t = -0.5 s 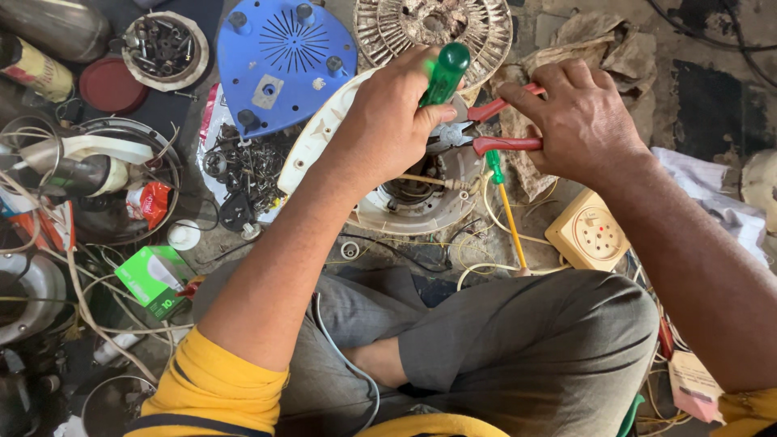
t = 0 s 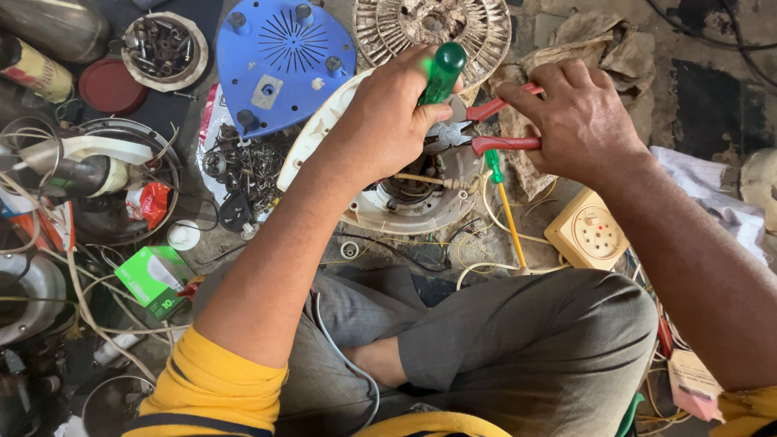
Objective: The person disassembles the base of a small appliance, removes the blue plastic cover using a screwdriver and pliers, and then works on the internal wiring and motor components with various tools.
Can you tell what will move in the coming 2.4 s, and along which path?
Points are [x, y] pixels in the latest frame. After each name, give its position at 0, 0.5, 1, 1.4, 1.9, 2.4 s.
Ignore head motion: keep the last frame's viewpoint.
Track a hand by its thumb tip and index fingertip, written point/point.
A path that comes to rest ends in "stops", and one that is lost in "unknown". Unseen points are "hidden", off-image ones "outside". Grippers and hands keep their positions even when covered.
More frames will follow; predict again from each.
large green-handled screwdriver: [441, 80] [440, 80] [443, 83] [444, 83] [424, 87] [432, 74]
left hand: [451, 112]/[449, 84] [450, 112]/[449, 86] [454, 118]/[453, 91] [455, 117]/[458, 92] [445, 101]/[443, 62] [480, 50]/[455, 73]

